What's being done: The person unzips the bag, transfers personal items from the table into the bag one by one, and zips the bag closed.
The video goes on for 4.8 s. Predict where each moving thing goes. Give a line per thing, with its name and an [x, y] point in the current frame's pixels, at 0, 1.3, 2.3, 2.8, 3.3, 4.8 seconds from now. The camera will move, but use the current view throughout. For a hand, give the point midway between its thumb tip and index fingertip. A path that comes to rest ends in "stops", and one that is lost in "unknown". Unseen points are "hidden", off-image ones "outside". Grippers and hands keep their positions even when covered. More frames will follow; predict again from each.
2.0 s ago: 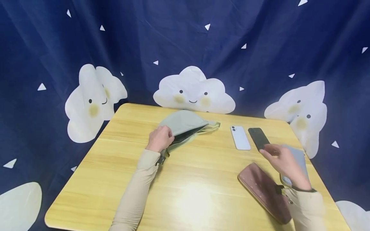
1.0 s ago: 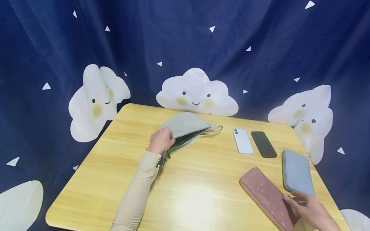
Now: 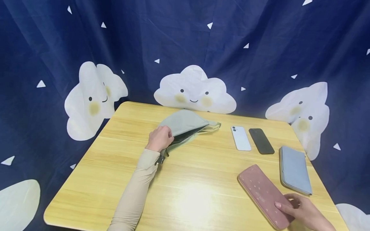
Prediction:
pink patterned wallet: [265, 196] [253, 192] [249, 183] [244, 175] [240, 166] [223, 151]
right hand: [281, 202] [269, 202] [262, 194] unknown

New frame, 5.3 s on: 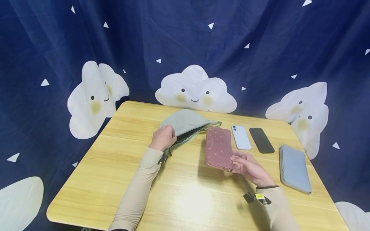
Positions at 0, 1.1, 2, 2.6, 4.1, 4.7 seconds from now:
pink patterned wallet: [219, 149] [203, 151] [198, 150] [194, 147] [193, 137] [193, 136]
right hand: [229, 157] [213, 158] [206, 157] [202, 153] [199, 145] [197, 144]

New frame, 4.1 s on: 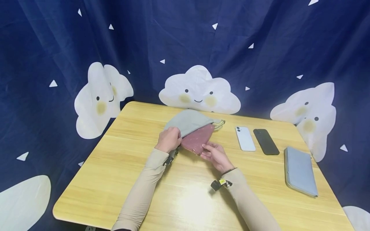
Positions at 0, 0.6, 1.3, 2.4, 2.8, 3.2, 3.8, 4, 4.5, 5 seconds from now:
pink patterned wallet: [197, 138] [196, 137] [197, 137] [197, 137] [196, 136] [196, 135] [197, 132] [193, 135] [191, 137] [189, 134]
left hand: [177, 141] [176, 140] [179, 143] [186, 136] [186, 136] [186, 137] [185, 138] [186, 138] [187, 138] [184, 137]
right hand: [202, 145] [200, 145] [198, 145] [202, 140] [200, 139] [198, 138] [194, 136] [193, 136] [191, 136] [201, 137]

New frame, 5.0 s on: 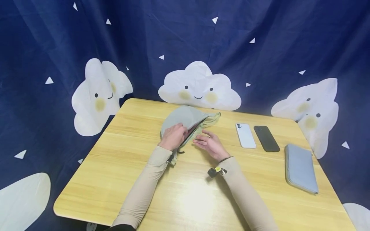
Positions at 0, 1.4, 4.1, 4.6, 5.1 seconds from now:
left hand: [184, 134] [173, 133] stops
right hand: [200, 135] [277, 146] [308, 178] [311, 180] [311, 180]

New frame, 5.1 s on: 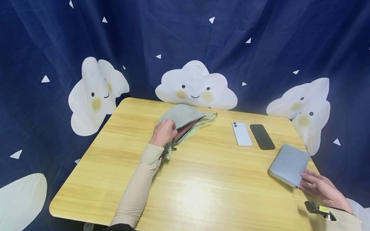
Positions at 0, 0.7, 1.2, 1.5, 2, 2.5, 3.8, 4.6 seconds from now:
light blue wallet: [288, 166] [287, 162] [280, 157] [275, 155] [264, 149] [251, 144] [226, 141] [211, 142]
right hand: [305, 176] [303, 171] [295, 166] [290, 163] [279, 155] [264, 148] [237, 143] [222, 144]

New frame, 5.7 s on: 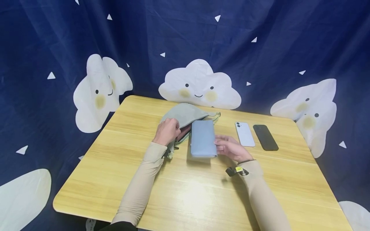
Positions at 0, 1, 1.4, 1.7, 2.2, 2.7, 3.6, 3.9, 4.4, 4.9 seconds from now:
light blue wallet: [204, 139] [197, 132] [195, 130] [193, 131] [193, 130] stops
right hand: [214, 141] [206, 135] [203, 133] [201, 133] [199, 132] [199, 133] [198, 132] [198, 132] stops

